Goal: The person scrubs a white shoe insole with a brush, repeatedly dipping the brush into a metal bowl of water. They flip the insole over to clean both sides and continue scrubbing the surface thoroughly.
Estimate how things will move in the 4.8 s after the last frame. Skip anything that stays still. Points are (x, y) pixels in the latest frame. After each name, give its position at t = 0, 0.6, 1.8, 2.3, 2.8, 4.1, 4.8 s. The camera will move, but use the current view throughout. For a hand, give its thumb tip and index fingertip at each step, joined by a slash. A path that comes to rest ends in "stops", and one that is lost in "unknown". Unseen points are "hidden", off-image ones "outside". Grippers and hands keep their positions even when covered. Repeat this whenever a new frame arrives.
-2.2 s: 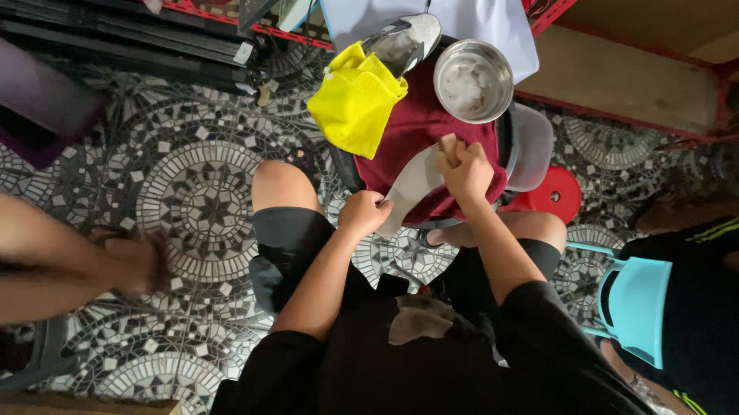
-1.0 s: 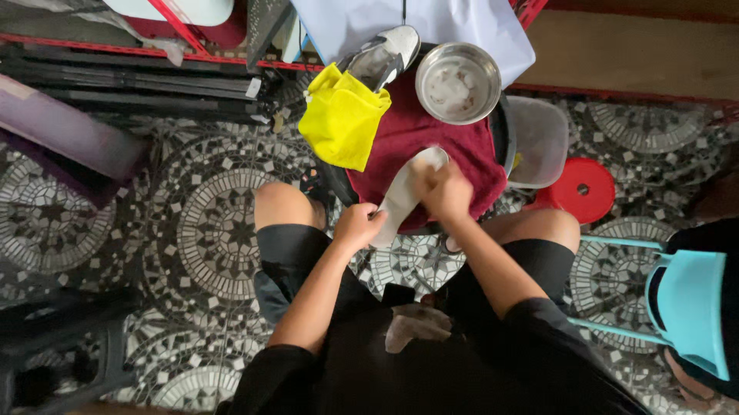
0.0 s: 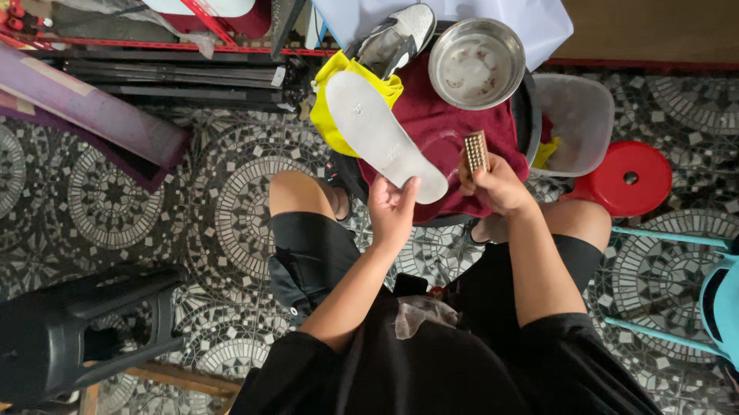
white shoe insole: (382, 138) (399, 165) (397, 166) (405, 170) (396, 172) (421, 174) (422, 181)
wooden scrub brush: (476, 154) (489, 154) (479, 55) (482, 49) (496, 46) (412, 182) (453, 143)
left hand: (418, 180)/(405, 169) (346, 196)/(365, 163) (360, 176)/(366, 161) (349, 177)/(376, 173) (353, 176)/(375, 176) (379, 191)/(390, 195) (381, 192)/(392, 196)
right hand: (472, 169)/(463, 166) (466, 182)/(471, 152) (474, 63)/(484, 62) (481, 61)/(492, 54) (487, 60)/(501, 50) (416, 182)/(422, 176) (440, 161)/(453, 153)

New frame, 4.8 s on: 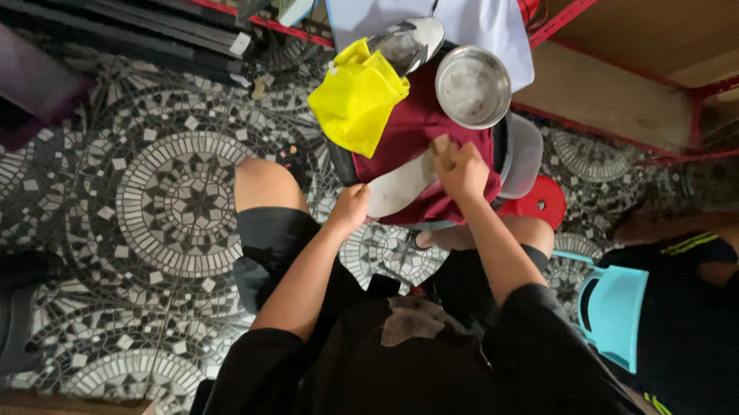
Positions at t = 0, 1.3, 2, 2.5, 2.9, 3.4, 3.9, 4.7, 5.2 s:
wooden scrub brush: (445, 152) (422, 170) (457, 150) (408, 183) (450, 153) (423, 180) (419, 178) (447, 156) (400, 185)
right hand: (430, 167)/(442, 161) (427, 162)/(440, 172) (443, 159)/(457, 152) (414, 177)/(426, 184) (436, 164)/(451, 164) (426, 175)/(438, 178) (420, 181)/(426, 177) (430, 168)/(445, 173) (405, 184)/(412, 186)

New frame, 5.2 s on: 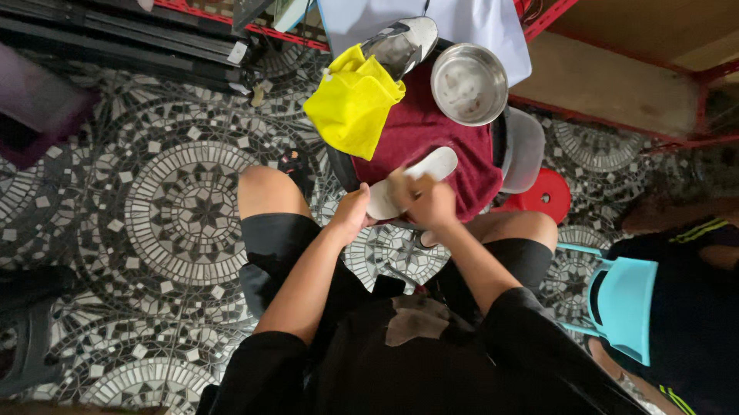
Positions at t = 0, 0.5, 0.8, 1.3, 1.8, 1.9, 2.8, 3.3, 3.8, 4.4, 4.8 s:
wooden scrub brush: (401, 188) (384, 199) (385, 201) (396, 189) (420, 181) (458, 149) (460, 150) (407, 190) (459, 150) (437, 158) (395, 193)
left hand: (371, 182)/(382, 193) (354, 169)/(376, 189) (356, 170)/(372, 193) (343, 176)/(388, 186) (371, 181)/(382, 195) stops
right hand: (405, 187)/(413, 188) (391, 202)/(400, 194) (386, 207)/(393, 194) (388, 199)/(398, 183) (421, 179)/(430, 172) (448, 157)/(463, 145) (447, 164)/(457, 161) (415, 181)/(424, 184) (451, 157)/(468, 162) (422, 163)/(432, 174) (398, 193)/(408, 184)

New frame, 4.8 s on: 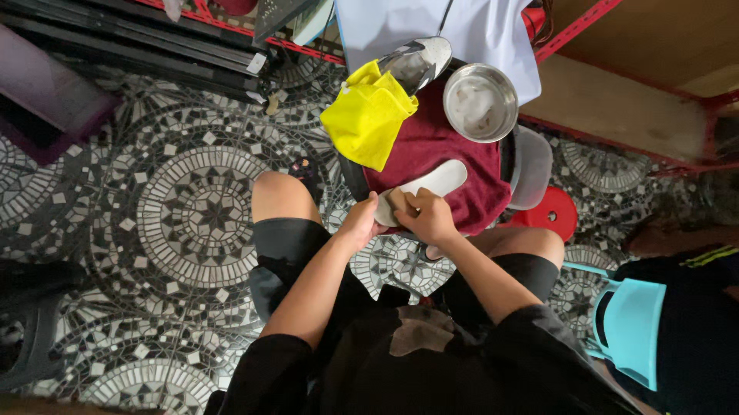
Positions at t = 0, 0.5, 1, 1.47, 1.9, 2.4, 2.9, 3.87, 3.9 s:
white shoe insole: (421, 188) (416, 195) (418, 198) (419, 190) (418, 192) (416, 192) (422, 189) (477, 178) (474, 178)
wooden scrub brush: (401, 205) (452, 165) (453, 175) (405, 199) (402, 198) (382, 211) (516, 192) (490, 187) (489, 188)
left hand: (374, 190)/(385, 200) (376, 189)/(385, 199) (374, 190)/(383, 200) (372, 191)/(384, 199) (361, 191)/(383, 200) (346, 190)/(386, 197) (390, 218)/(381, 183) (431, 112)/(435, 127) (427, 112)/(431, 127)
right hand: (404, 206)/(413, 198) (441, 176)/(451, 176) (447, 180)/(460, 174) (414, 195)/(422, 195) (399, 206)/(409, 194) (385, 220)/(391, 203) (525, 191)/(516, 188) (502, 186)/(477, 179) (502, 187)/(476, 181)

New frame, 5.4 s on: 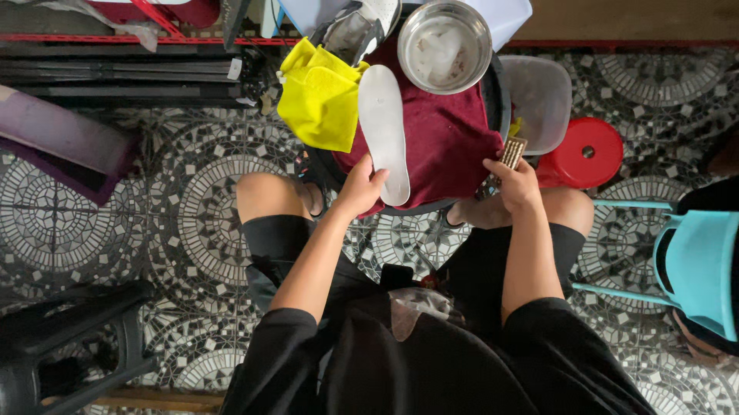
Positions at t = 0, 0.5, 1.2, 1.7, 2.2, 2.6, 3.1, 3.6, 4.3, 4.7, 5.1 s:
white shoe insole: (385, 135) (384, 146) (381, 150) (389, 140) (386, 141) (381, 141) (380, 142) (378, 142) (388, 144) (386, 145) (393, 144)
wooden scrub brush: (510, 156) (537, 158) (563, 159) (502, 70) (439, 47) (431, 51) (450, 9) (476, 17) (395, 163) (405, 147) (391, 176)
left hand: (389, 170)/(386, 155) (391, 179)/(387, 171) (385, 179)/(381, 173) (386, 178)/(375, 157) (375, 175)/(375, 161) (376, 172)/(362, 174) (371, 166)/(365, 179) (370, 167)/(369, 182) (375, 170)/(378, 167) stops
right hand: (483, 158)/(496, 158) (510, 162)/(523, 162) (527, 160)/(550, 169) (501, 74)/(509, 75) (435, 42)/(454, 57) (428, 42)/(451, 57) (450, 20)/(455, 15) (471, 33)/(478, 28) (392, 173)/(410, 163) (398, 164)/(419, 161) (392, 177)/(408, 174)

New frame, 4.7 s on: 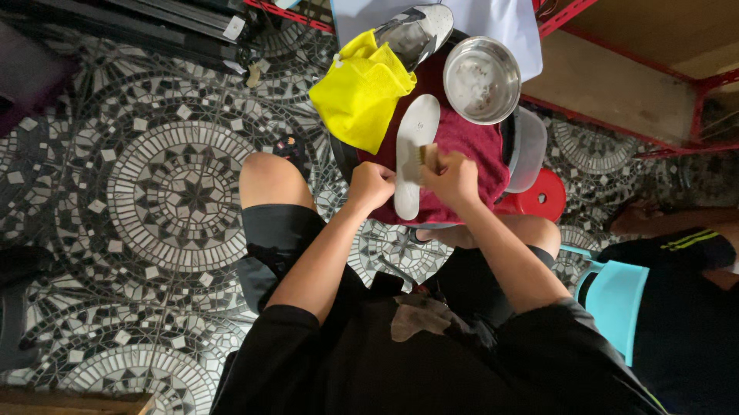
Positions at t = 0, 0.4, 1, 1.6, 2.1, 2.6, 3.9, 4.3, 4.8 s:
white shoe insole: (413, 156) (415, 156) (415, 158) (414, 158) (413, 163) (406, 177) (406, 171) stops
wooden scrub brush: (428, 163) (409, 186) (405, 201) (405, 206) (448, 188) (451, 187) (370, 196) (361, 201) (390, 187)
left hand: (393, 179)/(396, 176) (390, 178)/(393, 175) (391, 177)/(395, 175) (391, 177)/(395, 177) (390, 184)/(395, 180) (375, 196)/(357, 169) (369, 216)/(352, 200) (363, 216)/(354, 203) (351, 203)/(357, 204)
right hand: (419, 177)/(437, 178) (411, 188)/(426, 188) (406, 201)/(418, 202) (407, 214)/(415, 207) (445, 194)/(454, 186) (449, 192)/(457, 180) (370, 206)/(372, 188) (366, 211)/(365, 191) (388, 194)/(395, 180)

